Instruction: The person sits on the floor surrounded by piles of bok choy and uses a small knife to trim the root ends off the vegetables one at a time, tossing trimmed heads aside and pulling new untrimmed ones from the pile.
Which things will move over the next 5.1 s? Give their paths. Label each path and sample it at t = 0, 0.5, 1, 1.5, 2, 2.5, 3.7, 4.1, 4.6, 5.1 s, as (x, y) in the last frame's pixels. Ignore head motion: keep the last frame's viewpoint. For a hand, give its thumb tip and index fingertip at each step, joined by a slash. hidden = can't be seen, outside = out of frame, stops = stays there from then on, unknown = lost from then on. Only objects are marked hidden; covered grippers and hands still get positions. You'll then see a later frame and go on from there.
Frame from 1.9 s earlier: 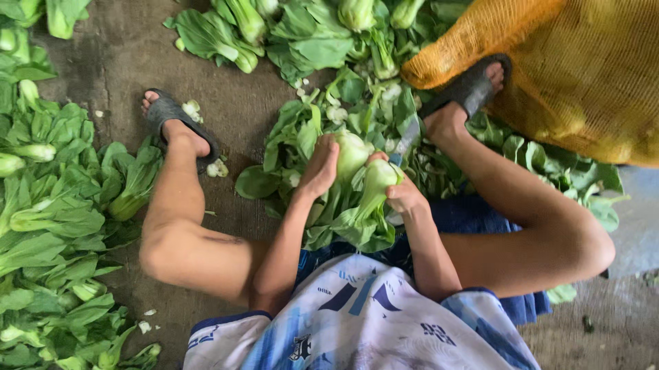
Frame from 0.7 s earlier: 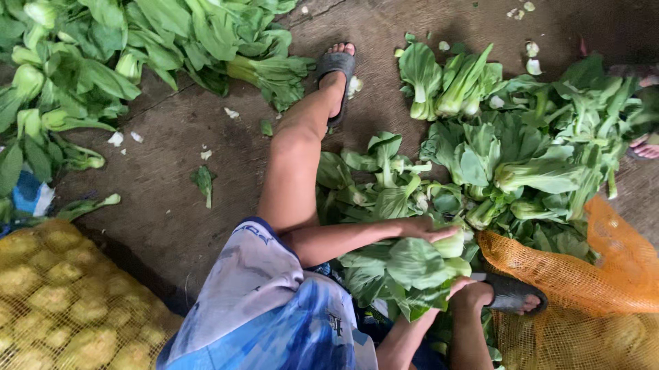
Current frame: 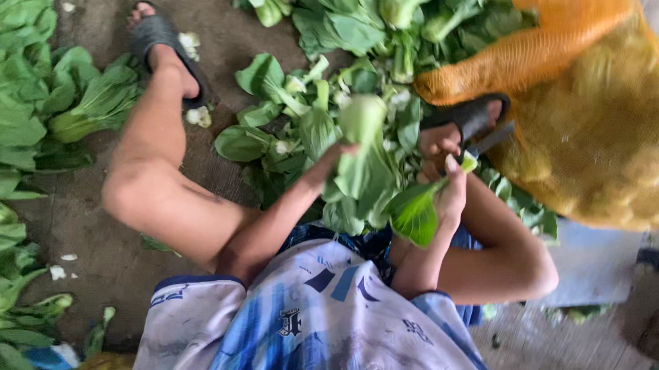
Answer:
small blue-handled knife: (482, 146) (432, 164) (409, 160) (393, 167) (355, 170) (356, 163) (355, 181) (354, 180) (380, 164) (349, 178)
pale-stemmed bok choy head: (360, 149) (298, 120) hidden hidden hidden hidden hidden hidden hidden hidden
leafy bok choy head: (369, 190) (328, 148) hidden hidden hidden hidden hidden hidden hidden hidden
thick bok choy head: (340, 26) (340, 26) (340, 26) (340, 26) (329, 55) (304, 155) (351, 161) (350, 161) (345, 173) (342, 168)
medium bok choy head: hidden hidden hidden hidden hidden (305, 128) (292, 121) stops
left hand: (367, 159)/(364, 135) (302, 117)/(292, 98) unknown
right hand: (441, 160)/(441, 140) (415, 157)/(408, 156) (394, 152)/(390, 152) (380, 160)/(374, 165) (344, 164)/(339, 167) (345, 144)/(343, 144) (381, 174)/(378, 191) (382, 174)/(374, 186) (398, 162)/(392, 179) (372, 175)/(370, 191)

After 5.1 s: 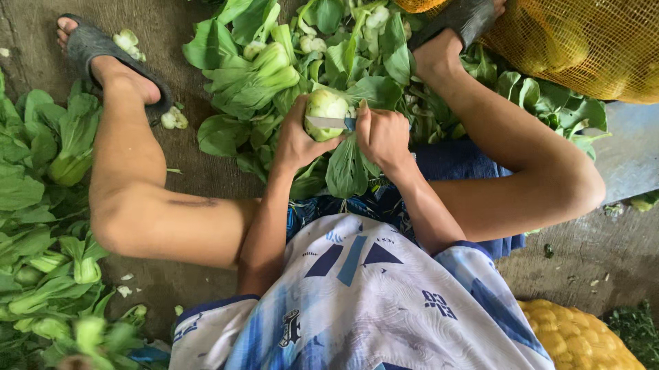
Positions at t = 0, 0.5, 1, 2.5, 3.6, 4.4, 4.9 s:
small blue-handled knife: (340, 122) (345, 127) (343, 136) (463, 68) (351, 101) (447, 46) (400, 35)
thick bok choy head: (325, 114) (330, 118) (335, 121) (402, 129) (343, 126) (423, 131) (358, 54)
medium bok choy head: (257, 78) (257, 78) (257, 78) (275, 83) (310, 119) (390, 112) (330, 44)
left hand: (343, 135)/(323, 103) (344, 141)/(326, 102) (343, 145)/(326, 103) (292, 95)/(261, 66) (334, 138)/(310, 100) (286, 77)/(254, 79) (370, 84)/(367, 44)
right hand: (363, 110)/(367, 129) (375, 114)/(375, 129) (370, 120)/(372, 139) (429, 126)/(426, 80) (336, 144)/(356, 103) (449, 94)/(431, 66) (395, 25)/(393, 19)

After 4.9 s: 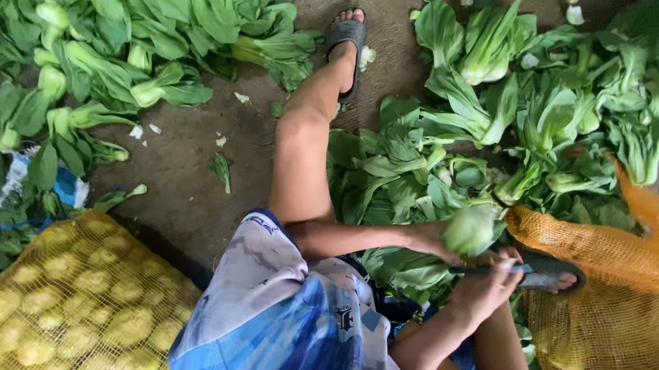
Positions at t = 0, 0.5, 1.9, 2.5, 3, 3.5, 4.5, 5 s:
small blue-handled knife: (505, 268) (476, 298) hidden (475, 293) (463, 282) (434, 270) (455, 267) (446, 234)
small slender bok choy head: hidden hidden (408, 246) (418, 280) (436, 281) (413, 273) (434, 275) (435, 247)
large bok choy head: hidden hidden hidden (459, 142) (476, 134) (395, 192) (443, 168) (435, 203)
left hand: (459, 267)/(473, 243) (252, 21)/outside (401, 267)/(411, 237) (424, 207)/(424, 193) (447, 164)/(459, 132) (418, 205)/(419, 180) (443, 198)/(470, 155) (434, 226)/(464, 191)
right hand: (512, 264)/(506, 256) (486, 292)/(481, 288) (426, 265)/(414, 271) (453, 292)/(450, 272) (427, 274)/(434, 270) (402, 261)/(414, 264) (428, 258)/(456, 267) (427, 240)/(453, 241)

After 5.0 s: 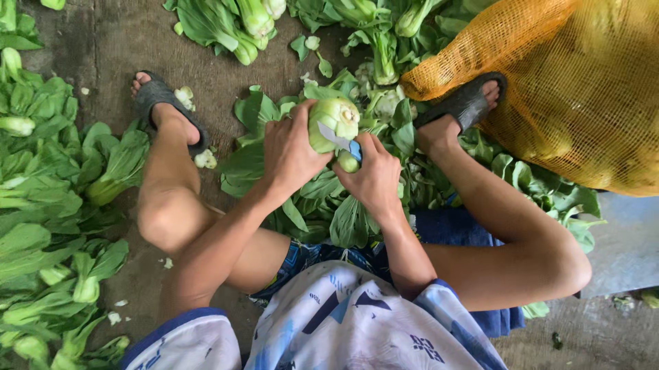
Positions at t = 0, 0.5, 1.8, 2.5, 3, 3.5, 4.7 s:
small blue-handled knife: (345, 144) (429, 135) (458, 123) (436, 178) (366, 181) (342, 206) (378, 175)
small slender bok choy head: (348, 161) (411, 159) (395, 142) (279, 141) hidden hidden hidden
large bok choy head: (332, 123) (340, 141) outside hidden hidden hidden hidden
plump bok choy head: (254, 14) (254, 14) (254, 14) (254, 14) (254, 14) (254, 14) (315, 145)
left hand: (332, 147)/(314, 100) (351, 178)/(327, 129) unknown
right hand: (338, 163)/(354, 143) (394, 163)/(408, 149) (448, 108)/(437, 96) (430, 167)/(427, 168) (357, 178)/(357, 183) (330, 212)/(330, 215) (366, 187)/(370, 181)

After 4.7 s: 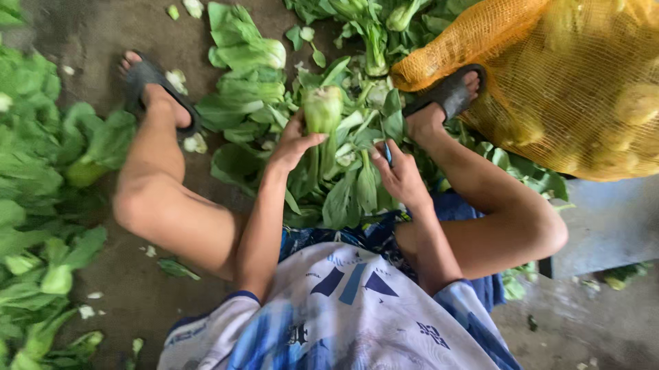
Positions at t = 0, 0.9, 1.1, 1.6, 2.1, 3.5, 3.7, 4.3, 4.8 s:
small blue-handled knife: (385, 144) (380, 154) (378, 156) (394, 143) (393, 143) (454, 126) (448, 132) (379, 152) (395, 151)
plump bok choy head: (322, 118) (347, 129) (346, 128) (353, 133) (351, 136) (400, 126) (414, 140) (382, 161) (382, 152)
broad leafy bok choy head: (250, 53) (250, 53) (250, 53) (250, 53) (250, 53) (315, 70) (333, 99) (357, 132) (357, 142)
left hand: (325, 136)/(322, 103) (376, 165)/(369, 126) (375, 164)/(368, 127) (375, 169)/(371, 133) (367, 157)/(363, 122) (325, 50)/(321, 34) (333, 91)/(342, 66) (370, 167)/(367, 118) (366, 183)/(372, 138)
right hand: (375, 154)/(376, 150) (406, 133)/(409, 149) (402, 135)/(406, 151) (408, 129)/(405, 144) (381, 159)/(381, 139) (426, 195)/(424, 143) (407, 193)/(420, 147) (382, 178)/(396, 146) (387, 170)/(404, 137)

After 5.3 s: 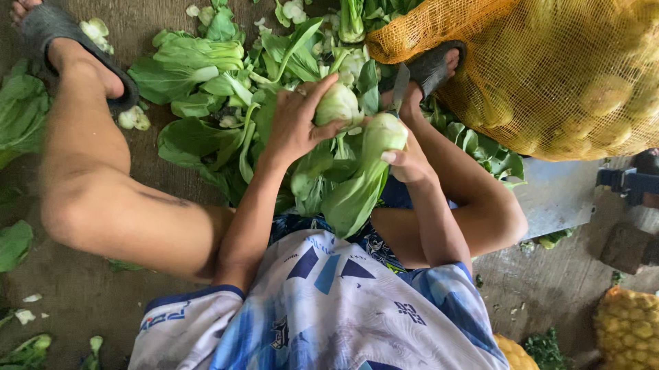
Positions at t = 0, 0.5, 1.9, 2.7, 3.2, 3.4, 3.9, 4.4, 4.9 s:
small blue-handled knife: (399, 90) (391, 89) (420, 100) (403, 109) (402, 115) (402, 113) (382, 114) (326, 134) (328, 144)
broad leafy bok choy head: (334, 113) (329, 142) hidden hidden hidden hidden hidden hidden hidden
bunch of small bok choy: (194, 64) (194, 64) (194, 64) (194, 64) (194, 64) (183, 62) (195, 94) (304, 109) (336, 119)
left hand: (345, 124)/(333, 77) (327, 97)/(334, 78) outside (304, 305)/(363, 302) (235, 40)/outside (219, 91)/(204, 40) (216, 101)/(200, 81) (298, 133)/(286, 100) (318, 142)/(314, 114)
right hand: (389, 158)/(370, 122) (400, 135)/(372, 109) (421, 79)/(414, 85) (399, 97)/(394, 98) (394, 108)/(390, 109) (392, 106)/(389, 108) (368, 111)/(365, 115) (347, 122)/(346, 145) (356, 131)/(351, 141)

